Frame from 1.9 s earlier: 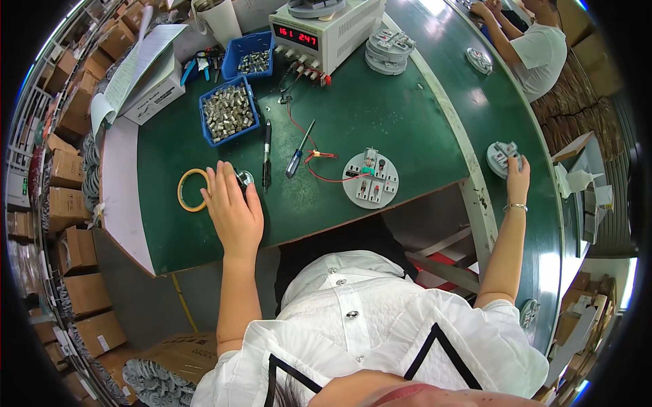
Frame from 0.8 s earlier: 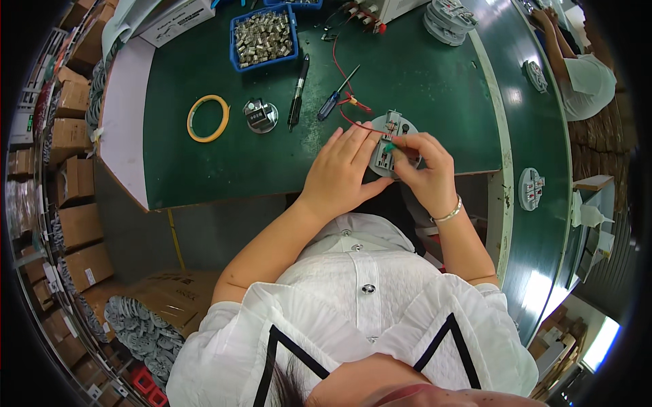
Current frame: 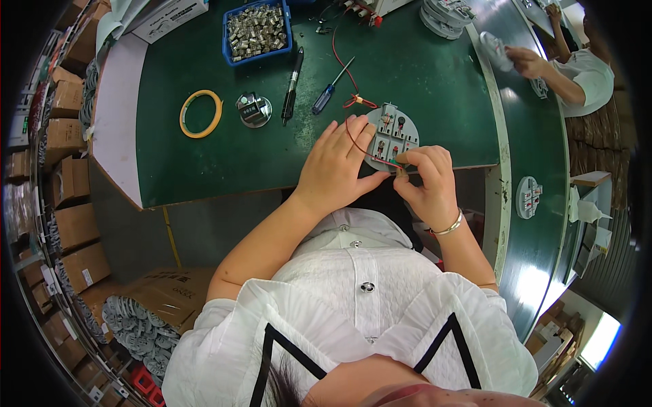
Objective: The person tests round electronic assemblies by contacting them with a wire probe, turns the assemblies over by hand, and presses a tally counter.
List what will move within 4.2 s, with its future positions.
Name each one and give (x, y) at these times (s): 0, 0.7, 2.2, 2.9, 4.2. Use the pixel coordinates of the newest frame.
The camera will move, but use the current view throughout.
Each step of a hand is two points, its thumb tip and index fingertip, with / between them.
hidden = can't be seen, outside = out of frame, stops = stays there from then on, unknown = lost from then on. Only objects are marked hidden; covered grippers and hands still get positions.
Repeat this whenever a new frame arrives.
round gray electronic assembly: (390, 138) (391, 139) (391, 138) (513, 137) (542, 194)
green test probe with red and black wires: (399, 166) (421, 136) hidden (350, 167) (350, 167)
left hand: (382, 174)/(372, 126) (381, 174)/(373, 126) (327, 140)/(320, 116) (319, 160)/(323, 129) (287, 152)/(262, 120)
right hand: (402, 173)/(403, 160) (422, 148)/(426, 135) (373, 178)/(373, 132) (519, 140)/(523, 124) (448, 9)/outside

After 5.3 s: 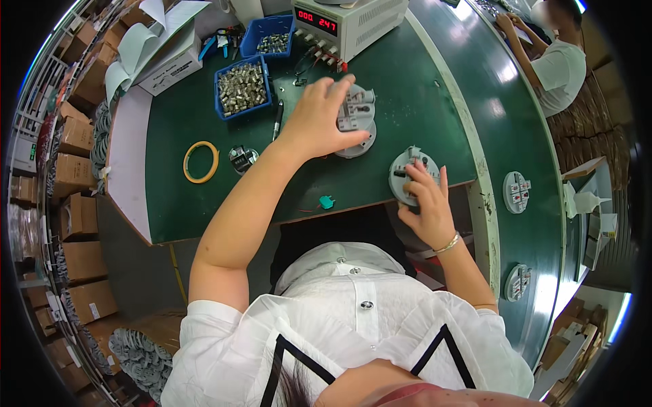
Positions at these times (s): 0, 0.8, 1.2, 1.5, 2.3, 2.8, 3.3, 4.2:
round gray electronic assembly: (414, 176) (385, 172) (387, 183) (388, 183) (405, 162) stops
round gray electronic assembly: (350, 108) (294, 203) (286, 214) (289, 214) (267, 225) (331, 192) (338, 188) (340, 187)
green test probe with red and black wires: (326, 202) (326, 202) (326, 202) (326, 202) (326, 202) (349, 180) (343, 185) (329, 205)
left hand: (362, 135)/(348, 78) (234, 182)/(308, 162) (220, 193)/(296, 167) (220, 194)/(295, 166) (278, 254)/(251, 194) (355, 215)/(320, 169) (351, 221)/(329, 172) (347, 218)/(328, 174)
right hand: (407, 203)/(409, 180) (415, 199)/(402, 159) (405, 235)/(416, 163) (397, 234)/(419, 168) (351, 215)/(343, 194) (355, 183)/(353, 168) (359, 193)/(354, 178) (347, 214)/(340, 201)

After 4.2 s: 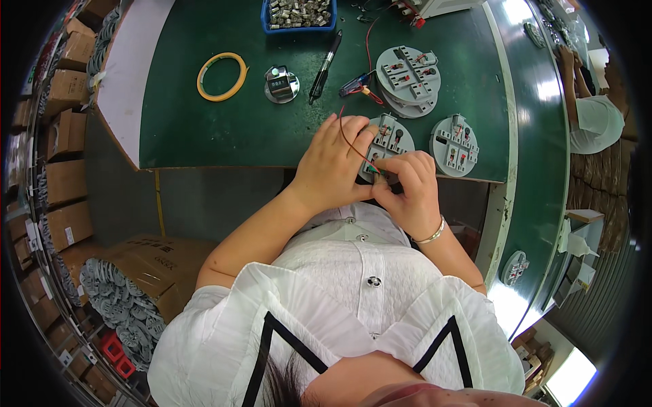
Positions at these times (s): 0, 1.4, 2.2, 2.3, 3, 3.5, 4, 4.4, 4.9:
round gray electronic assembly: (454, 146) (454, 146) (454, 146) (454, 146) (440, 139) (448, 136) (448, 136) (448, 142) (425, 142)
round gray electronic assembly: (384, 149) (393, 139) (407, 138) (411, 137) (415, 131) (470, 165) (535, 195) (551, 208) (551, 208)
green test probe with red and black wires: (373, 168) (411, 154) (469, 139) (463, 139) (446, 128) (448, 131) (448, 131) (448, 131) (423, 137)
left hand: (375, 182)/(372, 129) (382, 185)/(376, 125) (379, 184)/(373, 127) (379, 184)/(372, 126) (375, 178)/(370, 122) (407, 214)/(413, 145) (297, 88)/(289, 58) (292, 89)/(283, 56) (355, 155)/(358, 120)
right hand: (380, 180)/(381, 164) (414, 161)/(418, 148) (470, 148)/(474, 136) (472, 146)/(474, 133) (450, 138)/(453, 128) (445, 186)/(453, 138) (541, 196)/(543, 201) (455, 157)/(464, 128) (421, 143)/(424, 126)

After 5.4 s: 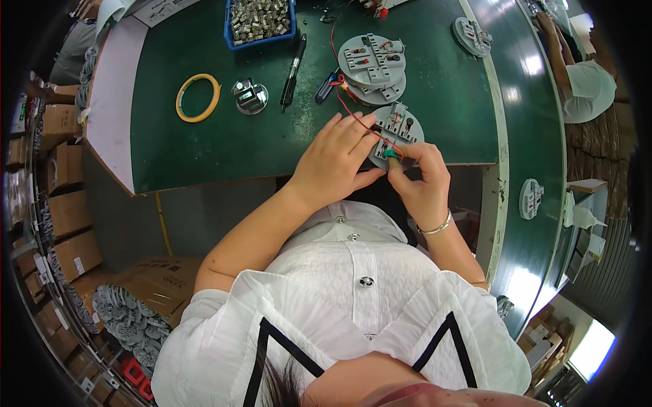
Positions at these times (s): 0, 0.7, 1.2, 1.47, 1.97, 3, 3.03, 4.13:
round gray electronic assembly: (394, 136) (392, 136) (393, 137) (392, 136) (393, 137) (518, 137) (526, 139) (538, 190)
round gray electronic assembly: (473, 37) (473, 37) (473, 37) (473, 37) (473, 37) (473, 37) (473, 37) (464, 59)
green test probe with red and black wires: (390, 153) (398, 165) (423, 139) (419, 144) (413, 155) (305, 168) stops
left hand: (374, 169)/(375, 136) (375, 170)/(376, 136) (381, 174)/(388, 133) (381, 173)/(387, 135) (381, 173)/(386, 134) (256, 104)/(229, 74) (255, 102)/(233, 73) (385, 85)/(368, 38)
right hand: (390, 164)/(396, 153) (402, 172)/(404, 160) (425, 149)/(430, 138) (422, 150)/(426, 139) (416, 162)/(421, 151) (509, 142)/(516, 126) (521, 143)/(528, 128) (441, 84)/(460, 56)

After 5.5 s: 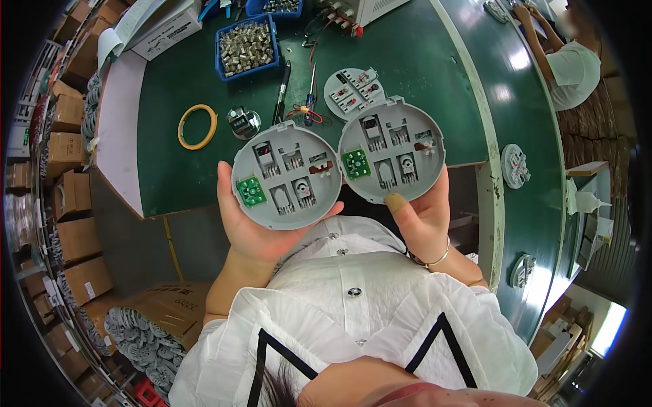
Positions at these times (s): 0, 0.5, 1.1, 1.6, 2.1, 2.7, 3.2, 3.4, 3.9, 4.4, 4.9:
round gray electronic assembly: (287, 177) (325, 169) (340, 148) (346, 154) (345, 151) (346, 158) (344, 157) (345, 160) (347, 154) stops
round gray electronic assembly: (391, 152) (425, 138) (403, 138) stops
green test probe with red and black wires: hidden hidden hidden (311, 183) (335, 171) (371, 153) (359, 151) (363, 152) (358, 147) (351, 146) (337, 149)
left hand: (212, 164)/(286, 133) (293, 170)/(326, 148) (360, 157)/(327, 126) (302, 197)/(303, 172) (312, 181)/(320, 167) (350, 192)/(344, 148) (352, 191)/(336, 146) (354, 190)/(334, 145) (354, 188)/(334, 140) stops
right hand: (387, 203)/(418, 143) (445, 160)/(440, 136) (388, 182)/(392, 147) (370, 182)/(365, 156) (338, 180)/(332, 156) (372, 161)/(369, 145) (363, 158)/(358, 144) (366, 159)/(362, 144) (369, 153)/(366, 140) (364, 156)/(355, 139) (355, 158)/(346, 143)

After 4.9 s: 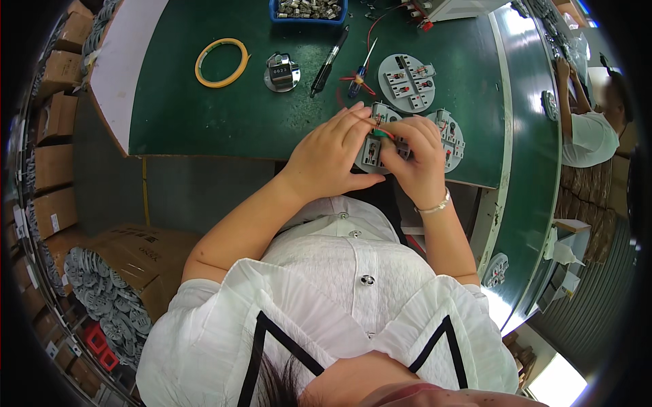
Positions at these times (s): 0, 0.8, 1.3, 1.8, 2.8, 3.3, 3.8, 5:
round gray electronic assembly: (380, 139) (382, 140) (381, 139) (382, 139) (384, 141) (382, 138) (427, 177) (533, 207)
round gray electronic assembly: (441, 140) (441, 140) (441, 140) (441, 140) (441, 140) (436, 142) (444, 137) (391, 147)
green test probe with red and black wires: (379, 133) (388, 166) (408, 138) (404, 152) (455, 142) (442, 140) hidden (394, 144)
left hand: (377, 174)/(372, 121) (375, 174)/(376, 122) (375, 174)/(374, 124) (376, 175)/(375, 124) (373, 175)/(375, 124) (371, 176)/(367, 125) (391, 211)/(407, 167) (389, 174)/(393, 128)
right hand: (388, 147)/(388, 130) (392, 173)/(392, 159) (415, 146)/(417, 133) (413, 159)/(414, 145) (457, 148)/(457, 134) (442, 144)/(444, 131) (440, 185)/(451, 134) (397, 154)/(400, 134)

